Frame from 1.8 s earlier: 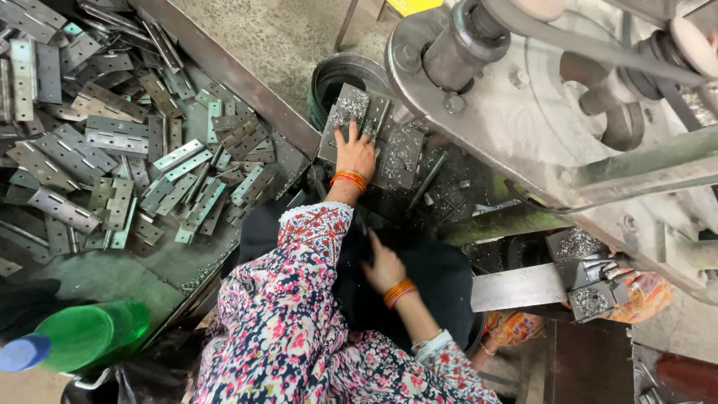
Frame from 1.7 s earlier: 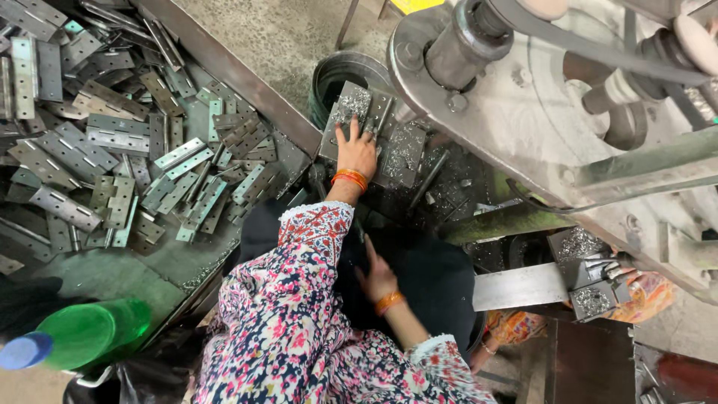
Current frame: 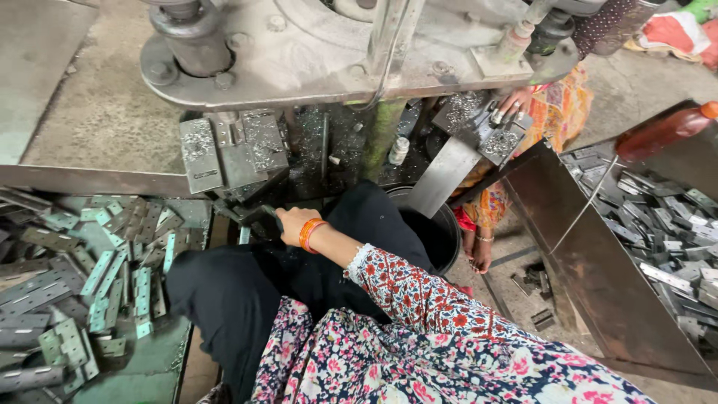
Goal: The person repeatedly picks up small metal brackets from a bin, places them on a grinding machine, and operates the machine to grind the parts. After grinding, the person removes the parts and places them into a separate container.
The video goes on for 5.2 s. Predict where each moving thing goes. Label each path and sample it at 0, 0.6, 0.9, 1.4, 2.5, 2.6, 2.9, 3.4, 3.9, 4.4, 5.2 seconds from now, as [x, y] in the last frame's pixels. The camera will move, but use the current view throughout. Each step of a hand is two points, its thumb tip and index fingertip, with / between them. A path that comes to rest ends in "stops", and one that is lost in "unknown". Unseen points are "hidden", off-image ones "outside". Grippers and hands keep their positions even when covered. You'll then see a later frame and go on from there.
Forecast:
machine lever with cloth-wrapped handle: [260, 221] [280, 208] [290, 201] [292, 204] [290, 204] [288, 206] [286, 206] [302, 229] stops
perforated steel hinge: [231, 131] [231, 131] [231, 131] [231, 131] [231, 131] [231, 131] [230, 108] [226, 97] [221, 93] hidden hidden
perforated steel hinge: hidden hidden hidden [202, 222] [249, 147] [247, 146] [247, 140] [247, 131] [242, 123] [243, 119] [247, 112]
left hand: [317, 384]/[318, 350] [166, 342]/[158, 332] [169, 292]/[154, 282] [205, 244]/[188, 236] [270, 183]/[264, 159] [257, 177]/[247, 157] [250, 166]/[246, 157] [250, 159]/[246, 153] [247, 152]/[245, 147] [246, 143]/[245, 138] [247, 142]/[245, 133]
right hand: [286, 234]/[281, 216] [294, 214]/[286, 197] [298, 213]/[291, 192] [295, 218]/[289, 192] [292, 224]/[289, 198] [291, 223]/[287, 196] [290, 224]/[287, 195] [303, 245]/[300, 211] stops

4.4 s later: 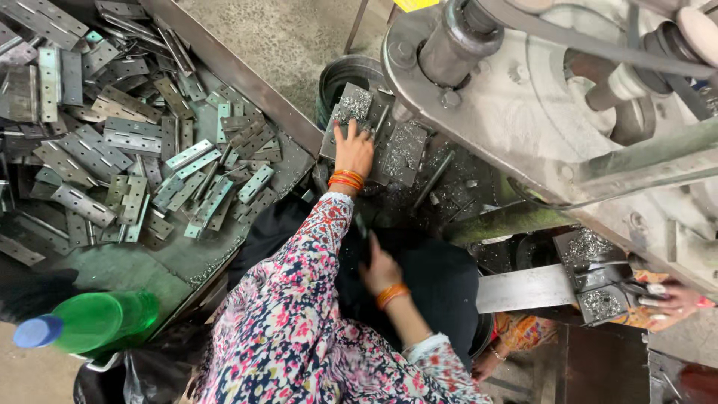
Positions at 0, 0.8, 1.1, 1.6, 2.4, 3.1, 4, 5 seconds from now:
machine lever with cloth-wrapped handle: [365, 245] [363, 249] [370, 238] [369, 246] [373, 221] [365, 249] [371, 239] [359, 249]
perforated steel hinge: [380, 121] [388, 115] [380, 137] [372, 176] [380, 172] [377, 139] [378, 126] [378, 115]
left hand: [369, 144]/[369, 137] [369, 143]/[372, 132] [370, 164]/[368, 154] [350, 197]/[354, 184] [352, 169]/[352, 141] [367, 162]/[367, 153] [368, 149]/[367, 144] [368, 146]/[367, 138]
right hand: [360, 263]/[374, 230] [356, 266]/[372, 233] [364, 257]/[378, 225] [362, 265]/[375, 233] [397, 185]/[398, 176] [359, 265]/[376, 232] [364, 258]/[377, 224] [354, 268]/[368, 233]

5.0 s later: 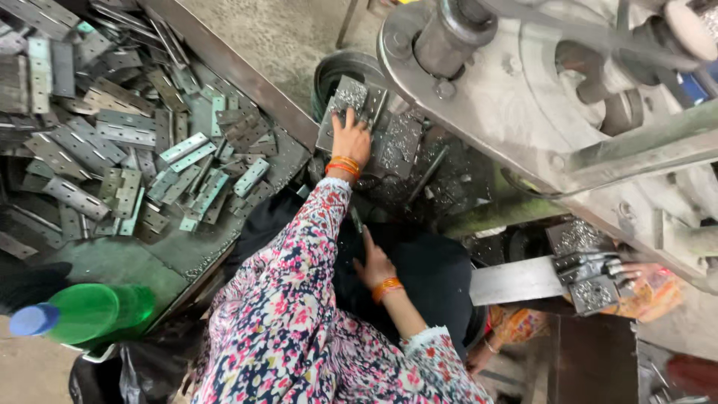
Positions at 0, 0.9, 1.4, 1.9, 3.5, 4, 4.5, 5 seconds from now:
machine lever with cloth-wrapped handle: [360, 244] [393, 194] stops
left hand: [368, 141]/[367, 133] [312, 246]/[325, 234] [298, 245]/[318, 235] [293, 247]/[311, 233] [297, 247]/[315, 235] [297, 245]/[314, 234] [308, 247]/[317, 232] [283, 207]/[279, 193]
right hand: [356, 262]/[369, 228] [365, 382]/[369, 355] outside/[356, 397] outside unknown

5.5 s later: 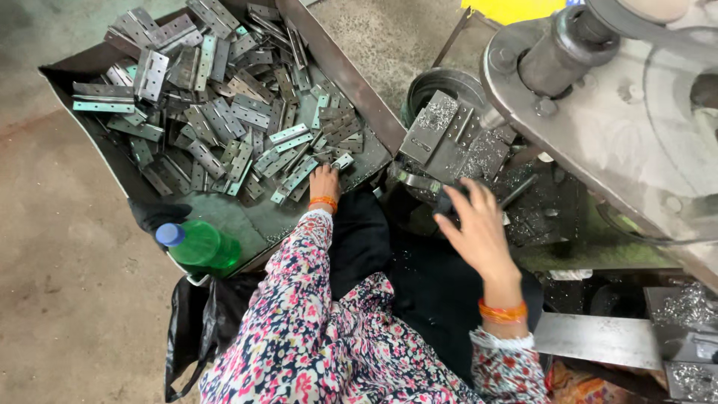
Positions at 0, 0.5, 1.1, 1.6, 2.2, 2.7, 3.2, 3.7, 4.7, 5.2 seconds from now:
machine lever with cloth-wrapped handle: [450, 200] [447, 192] [445, 192] [456, 202] [459, 205] [461, 210] [454, 206] [451, 203] [426, 236] [425, 238]
perforated steel hinge: [462, 126] [462, 126] [462, 126] [462, 126] [462, 126] [462, 126] [462, 126] [475, 97] [474, 81] hidden
perforated steel hinge: [339, 165] [337, 154] [337, 156] [363, 156] [424, 239] [468, 235] [478, 145] [467, 119] [465, 95] [472, 89]
left hand: [335, 182]/[336, 169] [333, 176]/[335, 161] [332, 177]/[331, 160] [354, 164]/[348, 147] [388, 186]/[396, 155] [411, 182]/[435, 156] [443, 179]/[464, 168] [440, 156]/[438, 152] [448, 143]/[447, 139] [449, 139]/[448, 135]
right hand: [440, 219]/[447, 190] [433, 211]/[440, 181] [435, 211]/[447, 176] [452, 219]/[462, 190] [458, 223]/[465, 193] [458, 232]/[465, 201] [449, 227]/[459, 197] [447, 211]/[466, 191] [424, 257]/[446, 226] [420, 258]/[443, 227]

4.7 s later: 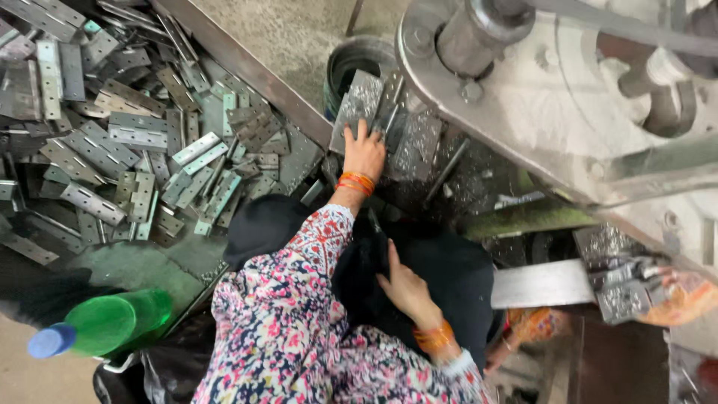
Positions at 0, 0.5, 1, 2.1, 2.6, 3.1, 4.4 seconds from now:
machine lever with cloth-wrapped handle: [380, 254] [380, 254] [379, 264] [398, 244] [387, 235] [392, 235] [387, 240]
perforated steel hinge: [388, 126] [394, 114] [401, 121] [384, 165] [390, 161] [389, 139] [392, 127]
left hand: [383, 153]/[382, 147] [384, 147]/[382, 141] [387, 142]/[387, 129] [377, 172]/[382, 162] [372, 152]/[373, 129] [382, 162]/[380, 157] [381, 149]/[381, 144]
right hand: [382, 279]/[398, 242] [379, 279]/[395, 242] [373, 281]/[391, 248] [399, 239]/[413, 212] [403, 185]/[408, 161] [389, 240]/[403, 209] [382, 261]/[395, 225]

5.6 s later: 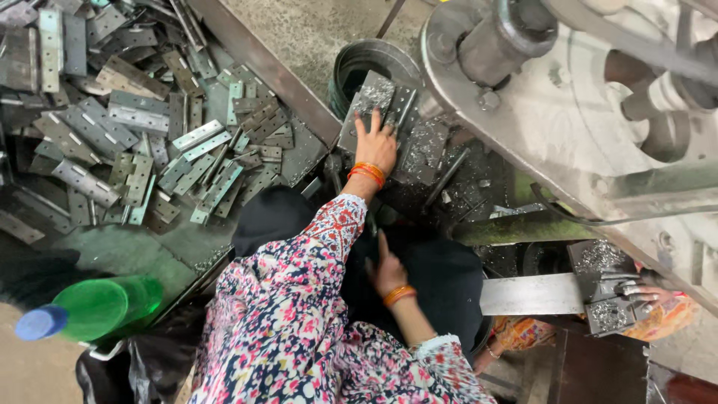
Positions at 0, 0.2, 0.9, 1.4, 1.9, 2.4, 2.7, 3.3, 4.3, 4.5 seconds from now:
machine lever with cloth-wrapped handle: [374, 248] [374, 249] [383, 251] [382, 250] [386, 242] [372, 249] [385, 236] [386, 233] [373, 247] [379, 238]
perforated steel hinge: [402, 111] [404, 109] [401, 114] [401, 114] [401, 114] [408, 95] [412, 91] [415, 82] hidden hidden
perforated steel hinge: [220, 186] [220, 186] [221, 181] [314, 133] [387, 150] [396, 132] [398, 130] [400, 119] [402, 113] [396, 126]
left hand: [394, 141]/[392, 129] [399, 143]/[395, 129] [224, 185]/[225, 174] [313, 144]/[312, 117] [382, 164]/[381, 154] [385, 158]/[383, 153] [387, 154]/[386, 150] [387, 144]/[386, 140] [392, 141]/[391, 126] [383, 155]/[384, 142]
right hand: [367, 258]/[384, 229] [368, 262]/[384, 234] [380, 267]/[382, 231] [380, 266]/[383, 230] [381, 258]/[388, 222] [366, 264]/[384, 229] [379, 256]/[394, 221] [380, 251]/[393, 220] [367, 263]/[384, 232] [373, 252]/[388, 221]

